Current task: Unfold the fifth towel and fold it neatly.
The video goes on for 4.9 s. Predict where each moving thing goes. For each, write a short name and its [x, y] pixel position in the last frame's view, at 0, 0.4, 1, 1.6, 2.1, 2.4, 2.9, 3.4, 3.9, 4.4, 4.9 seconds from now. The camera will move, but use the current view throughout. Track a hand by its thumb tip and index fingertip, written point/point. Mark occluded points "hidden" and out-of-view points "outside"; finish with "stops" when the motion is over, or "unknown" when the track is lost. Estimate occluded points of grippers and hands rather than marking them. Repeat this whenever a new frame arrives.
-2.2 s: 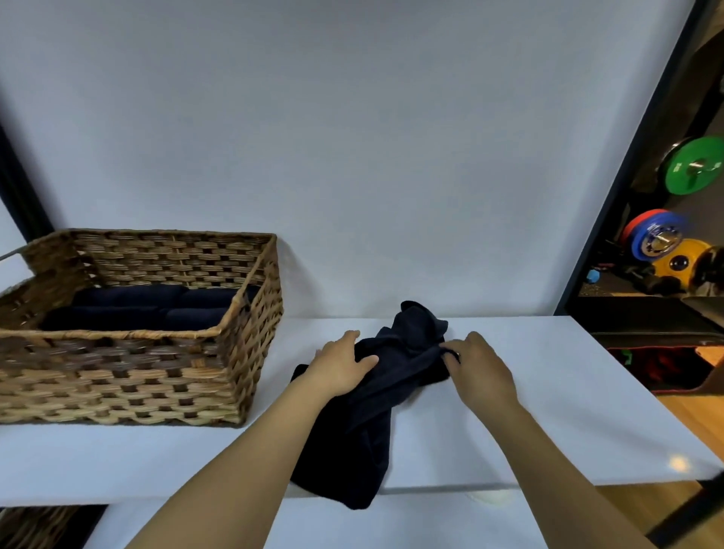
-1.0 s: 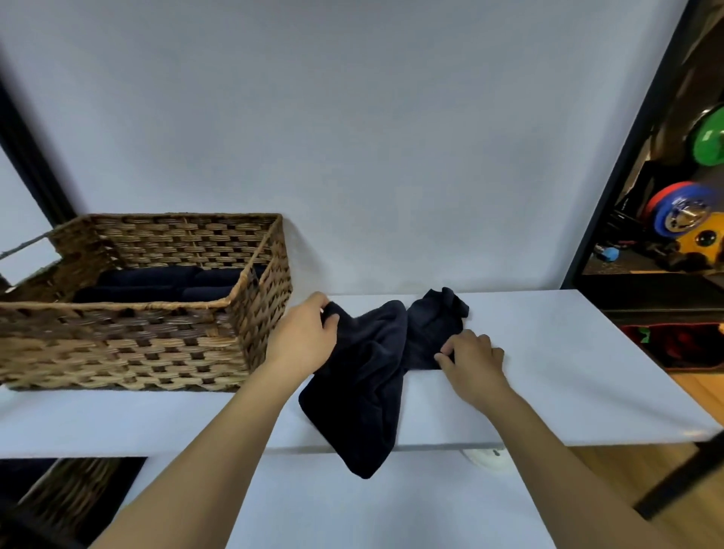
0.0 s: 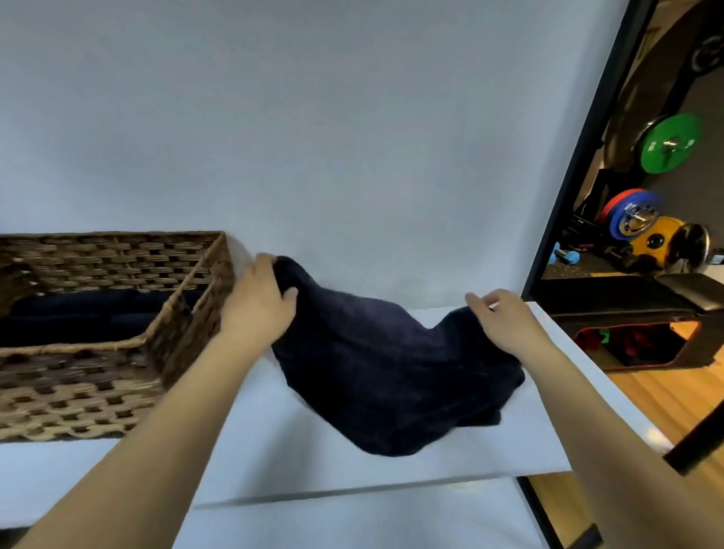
dark navy towel with white logo: [387, 368] [393, 370] [349, 399] [319, 468] outside outside outside outside outside outside outside
left hand: [300, 297]/[279, 271] [350, 402]/[333, 369] [300, 424]/[286, 424] [193, 460]/[189, 465] outside outside outside outside outside outside outside
right hand: [466, 301]/[483, 320] [456, 326]/[467, 338] [405, 415]/[424, 428] [392, 453]/[399, 476] outside outside outside outside outside outside outside

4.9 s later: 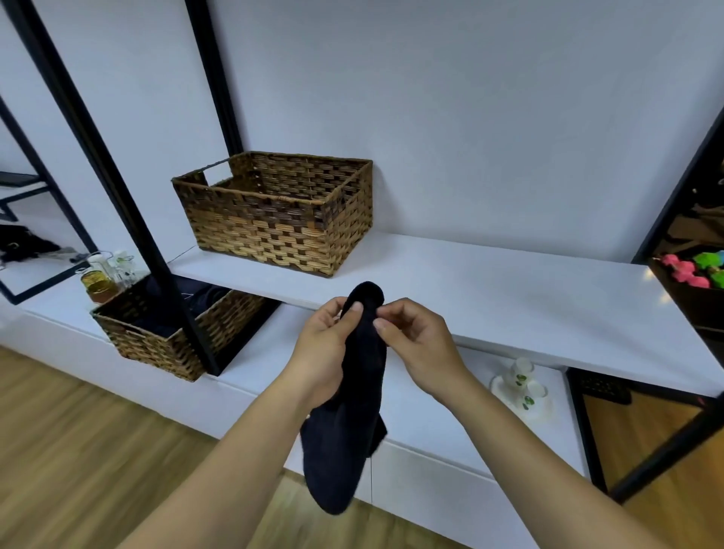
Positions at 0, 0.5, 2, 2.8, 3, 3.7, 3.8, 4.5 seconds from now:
dark navy towel with white logo: [348, 408] [375, 423] [368, 420] [363, 407] [371, 408] [344, 394] [333, 375] [312, 278]
left hand: [359, 306]/[367, 308] [337, 304]/[356, 318] [329, 324]/[326, 338] [347, 319]/[364, 327] [348, 320]/[365, 330] [318, 284]/[330, 284] [287, 255]/[301, 256] [192, 178]/[201, 181]
right hand: [372, 322]/[373, 318] [359, 334]/[359, 337] [367, 351]/[365, 358] [353, 326]/[362, 330] [353, 329]/[370, 328] [355, 377]/[359, 373] [364, 397]/[362, 387] [436, 249]/[450, 253]

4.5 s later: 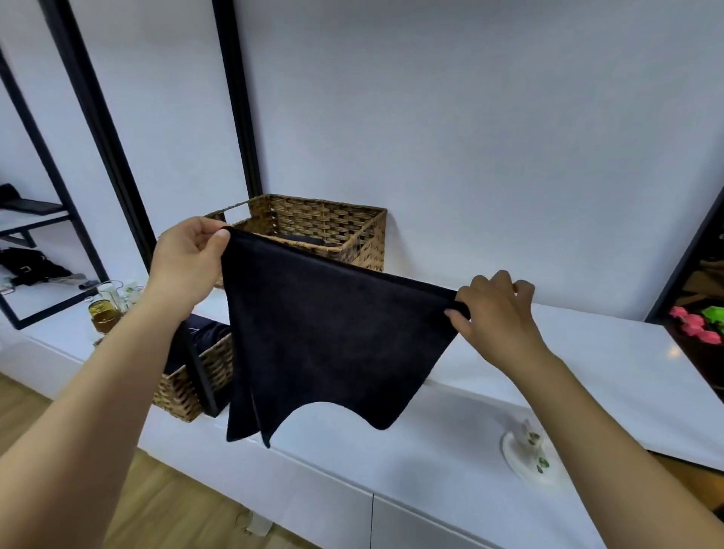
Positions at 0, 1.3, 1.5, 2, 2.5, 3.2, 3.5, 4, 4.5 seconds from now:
dark navy towel with white logo: [328, 328] [504, 328] [496, 314] [482, 356] [463, 346] [445, 323] [436, 308] [431, 292] [429, 276]
left hand: [220, 228]/[228, 230] [346, 198]/[356, 202] [353, 187]/[365, 195] [411, 273]/[417, 277] [454, 263]/[455, 271] [446, 258]/[450, 258] [443, 246]/[448, 245] [430, 226]/[435, 225] [419, 202]/[422, 198]
right hand: [453, 304]/[466, 308] [691, 225]/[679, 230] [678, 212]/[663, 222] [567, 282]/[569, 290] [470, 258]/[479, 269] [448, 262]/[455, 259] [443, 263]/[460, 267] [459, 266]/[475, 265] [481, 236]/[493, 232]

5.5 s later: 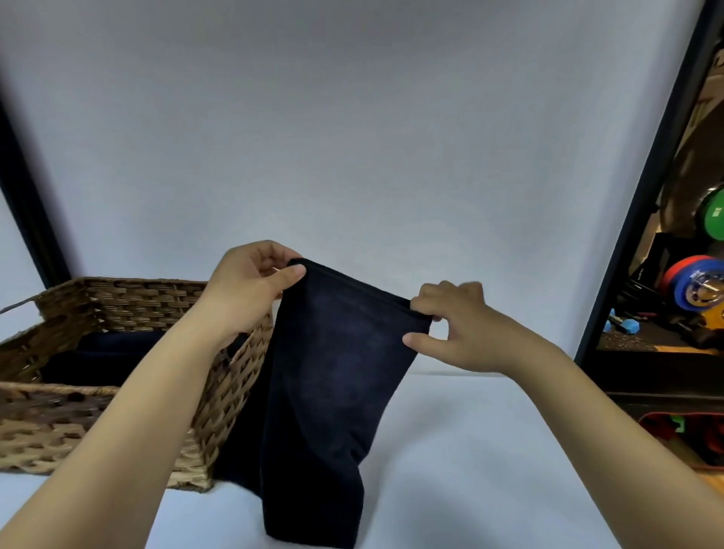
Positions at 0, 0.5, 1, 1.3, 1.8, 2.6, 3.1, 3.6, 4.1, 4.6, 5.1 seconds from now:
dark navy towel with white logo: [328, 396] [371, 330] [384, 354] [390, 315] [387, 320] [414, 512] [405, 494] [404, 478] [399, 475] [402, 475] [402, 464]
left hand: [299, 266]/[304, 264] [314, 233]/[315, 234] [324, 231]/[325, 233] [321, 214]/[321, 216] [332, 212]/[332, 213] outside outside [347, 530]/outside outside outside/[400, 539] [378, 514]/[361, 528]
right hand: [406, 333]/[429, 339] [432, 255]/[458, 265] [447, 253]/[466, 253] [468, 239]/[471, 249] [455, 231]/[450, 231] outside outside [458, 519]/outside [455, 514]/[487, 523] outside/[469, 536] [461, 525]/[465, 514]

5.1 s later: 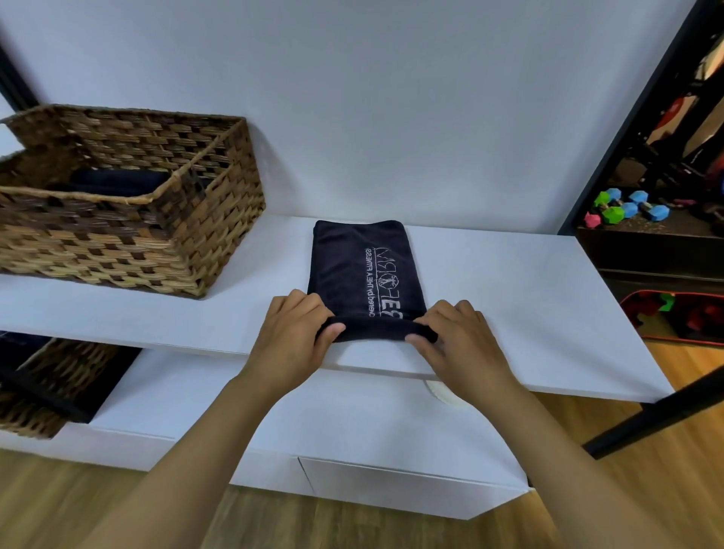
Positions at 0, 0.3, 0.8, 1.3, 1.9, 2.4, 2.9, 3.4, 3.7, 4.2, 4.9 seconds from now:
dark navy towel with white logo: [365, 283] [366, 277] [363, 272] [362, 258] [360, 256] [365, 266] [364, 268] [363, 285] [366, 279] [359, 289] [361, 279]
left hand: [338, 315]/[327, 327] [331, 286]/[325, 294] [363, 310]/[363, 298] [363, 262]/[349, 277] [367, 287]/[356, 275] [364, 253]/[343, 282] [368, 288]/[343, 282] [370, 259]/[346, 278] [353, 270]/[346, 276] [361, 252]/[338, 276] [369, 290]/[337, 285]
right hand: [411, 330]/[418, 325] [406, 298]/[426, 320] [394, 314]/[400, 297] [386, 270]/[390, 286] [380, 264]/[394, 283] [382, 259]/[395, 285] [394, 253]/[397, 273] [353, 303]/[387, 286] [352, 294]/[381, 285] [365, 284]/[389, 291] [371, 249]/[384, 258]

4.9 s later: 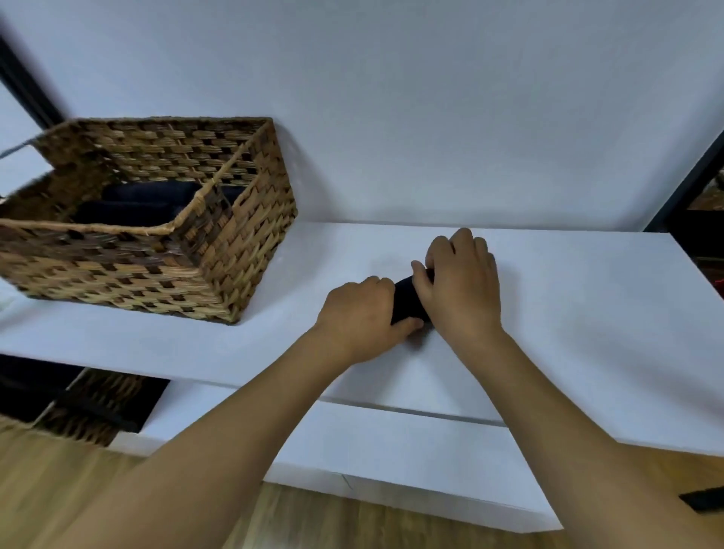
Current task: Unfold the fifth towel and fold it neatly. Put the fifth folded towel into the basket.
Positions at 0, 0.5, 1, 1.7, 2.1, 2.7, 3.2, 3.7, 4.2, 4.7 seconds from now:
dark navy towel with white logo: [409, 300] [387, 279] [247, 236] outside outside [116, 131] [168, 178] [170, 191] [174, 190] [163, 185]
left hand: [419, 314]/[381, 307] [402, 292]/[383, 285] [245, 257]/[276, 226] outside outside [71, 129]/[96, 129] [132, 183]/[146, 182] [135, 206]/[154, 171] [141, 204]/[165, 175] [140, 188]/[152, 173]
right hand: [420, 264]/[435, 275] [400, 277]/[396, 263] [232, 266]/[245, 178] outside [34, 173]/[14, 98] [126, 102]/[165, 126] [170, 160]/[220, 160] [183, 208]/[205, 176] [189, 209]/[204, 177] [179, 208]/[182, 175]

